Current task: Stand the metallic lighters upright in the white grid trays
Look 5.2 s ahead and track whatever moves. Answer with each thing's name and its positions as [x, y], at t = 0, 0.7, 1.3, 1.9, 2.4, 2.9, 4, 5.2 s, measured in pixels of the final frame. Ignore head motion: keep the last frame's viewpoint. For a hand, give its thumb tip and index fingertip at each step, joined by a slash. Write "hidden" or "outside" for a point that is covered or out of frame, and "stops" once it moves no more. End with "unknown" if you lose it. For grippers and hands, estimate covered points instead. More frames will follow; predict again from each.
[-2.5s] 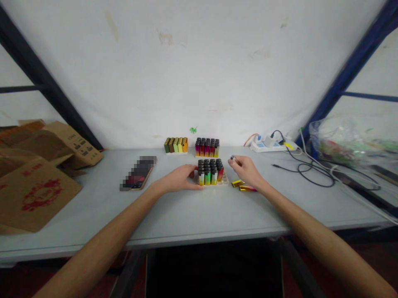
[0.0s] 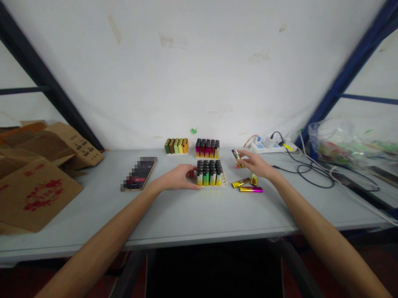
white grid tray of silver, green and gold lighters: [211, 175] [205, 176] [203, 172] [205, 174] stops
silver-gold metallic lighter: [238, 158] [236, 158] [231, 156] [221, 169] stops
silver-gold metallic lighter: [241, 183] [241, 183] [241, 183] [241, 183] [241, 183] [238, 180] [236, 157] [235, 160]
left hand: [201, 189]/[196, 178] [199, 189]/[197, 173] [199, 184]/[195, 169] [200, 187]/[195, 173] stops
right hand: [237, 161]/[235, 155] [229, 157]/[241, 167] [229, 158]/[230, 164] [221, 168]/[225, 171] [218, 174]/[221, 175] [237, 181]/[238, 178] [229, 157]/[237, 167] [230, 160]/[239, 168]

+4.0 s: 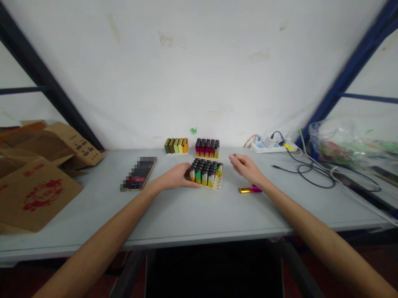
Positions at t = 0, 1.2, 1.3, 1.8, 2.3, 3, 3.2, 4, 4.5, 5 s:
silver-gold metallic lighter: [236, 157] [235, 160] [235, 158] [227, 168] [219, 172] [219, 174] [219, 174] [219, 174] [219, 174] hidden
silver-gold metallic lighter: [255, 174] [255, 174] [255, 174] [255, 174] [255, 174] [255, 178] [245, 169] [238, 158] [236, 156] [223, 175]
right hand: [229, 157]/[237, 167] [229, 160]/[239, 168] [228, 158]/[237, 167] [225, 164]/[231, 170] [218, 174]/[224, 176] [250, 172]/[260, 176] [241, 170]/[245, 169] [231, 156]/[241, 166] [228, 157]/[231, 162] [221, 171]/[227, 174]

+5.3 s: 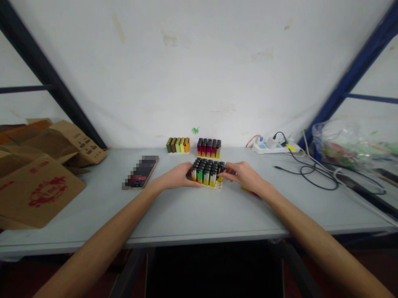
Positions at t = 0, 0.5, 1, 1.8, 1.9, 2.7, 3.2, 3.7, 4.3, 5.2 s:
white grid tray of silver, green and gold lighters: [206, 174] [208, 174] [208, 174] [208, 175] [208, 174] [208, 174] [207, 174] [208, 173] [209, 171] [209, 160]
magenta-gold metallic lighter: [253, 191] [254, 192] [240, 163] [240, 159] [238, 161] [236, 165] [233, 160] [224, 173] [222, 172] [220, 161]
left hand: [202, 186]/[198, 173] [203, 186]/[196, 174] [203, 186]/[196, 174] [203, 186]/[196, 174] [203, 187]/[197, 174] [203, 186]/[197, 174] [203, 186]/[197, 173] [203, 186]/[200, 172] [206, 183]/[199, 172] [208, 171]/[204, 151]
right hand: [219, 175]/[224, 176] [242, 188]/[247, 184] [236, 163]/[231, 162] [235, 155]/[236, 162] [233, 158]/[232, 163] [228, 166]/[236, 173] [226, 163]/[228, 168] [220, 172]/[230, 178] [220, 174]/[226, 177] [223, 140]/[211, 143]

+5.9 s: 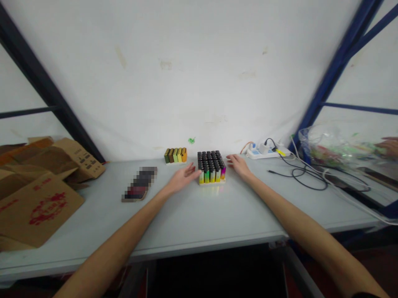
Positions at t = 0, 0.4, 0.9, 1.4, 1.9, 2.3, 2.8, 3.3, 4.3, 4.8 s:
white grid tray of silver, green and gold lighters: [212, 172] [212, 172] [212, 172] [210, 172] [210, 172] [210, 172] [209, 171] [207, 174] [222, 180] [227, 176]
left hand: [199, 173]/[198, 165] [195, 172]/[188, 177] [193, 158]/[207, 159] unknown
right hand: [230, 155]/[224, 159] [224, 164]/[225, 167] [225, 153]/[211, 153] [227, 153]/[216, 153] [227, 153]/[220, 154] [223, 152]/[220, 147] [210, 179]/[206, 159] [207, 182]/[205, 162] [211, 173]/[211, 162] [217, 167]/[218, 162]

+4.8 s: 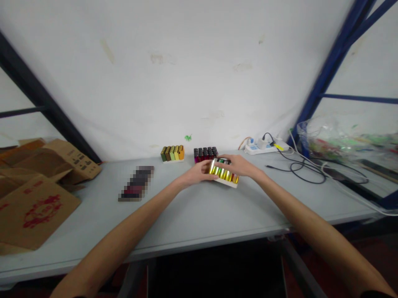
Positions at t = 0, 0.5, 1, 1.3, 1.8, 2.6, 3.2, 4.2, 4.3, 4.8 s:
white grid tray of silver, green and gold lighters: [224, 172] [202, 178] [180, 174] [192, 163] [199, 159] stops
white grid tray for magenta rainbow lighters: [205, 155] [206, 157] [214, 162] [227, 170] [227, 173] [231, 169] [230, 175] stops
magenta-gold metallic lighter: hidden [214, 178] [192, 172] [203, 162] [209, 158] stops
bunch of rainbow metallic lighters: hidden hidden hidden hidden hidden [237, 165] [240, 174] [242, 177] [242, 177] [239, 173]
left hand: [219, 179]/[218, 164] [198, 189]/[194, 165] [179, 185]/[167, 164] [191, 173]/[183, 155] [190, 169]/[182, 155] [229, 189]/[219, 162] [238, 186]/[227, 159] [237, 187]/[224, 156] stops
right hand: [214, 164]/[215, 159] [203, 155]/[201, 144] [206, 165]/[205, 150] [219, 173]/[219, 156] [215, 174]/[214, 160] [222, 155]/[226, 160] [227, 157]/[230, 166] [226, 166]/[221, 164] [226, 166]/[222, 164] [236, 162]/[230, 162]

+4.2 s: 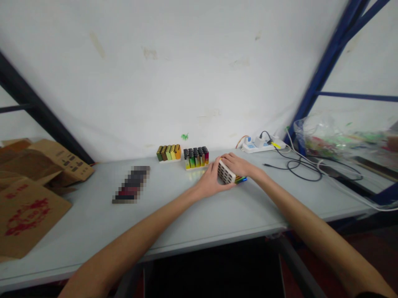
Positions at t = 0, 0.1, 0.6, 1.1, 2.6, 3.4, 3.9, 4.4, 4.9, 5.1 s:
white grid tray for magenta rainbow lighters: [227, 173] [227, 173] [225, 174] [224, 174] [224, 173] [224, 173] [224, 173] [222, 174] [220, 175] [210, 179]
bunch of rainbow metallic lighters: [240, 176] [240, 176] [237, 172] [237, 172] [237, 173] [241, 172] [242, 173] [246, 169] stops
left hand: [235, 186]/[222, 156] [235, 186]/[222, 156] [232, 187]/[221, 157] [232, 188]/[220, 157] [232, 188]/[219, 157] [232, 188]/[219, 157] [232, 188]/[219, 157] [229, 188]/[219, 157] [228, 189]/[221, 161] [218, 191]/[211, 169]
right hand: [224, 165]/[219, 163] [224, 165]/[220, 164] [234, 161]/[228, 162] [236, 160]/[232, 162] [238, 164]/[230, 164] [230, 169]/[222, 166] [234, 165]/[226, 159] [228, 173]/[219, 169] [223, 179]/[217, 174] [223, 176]/[218, 173]

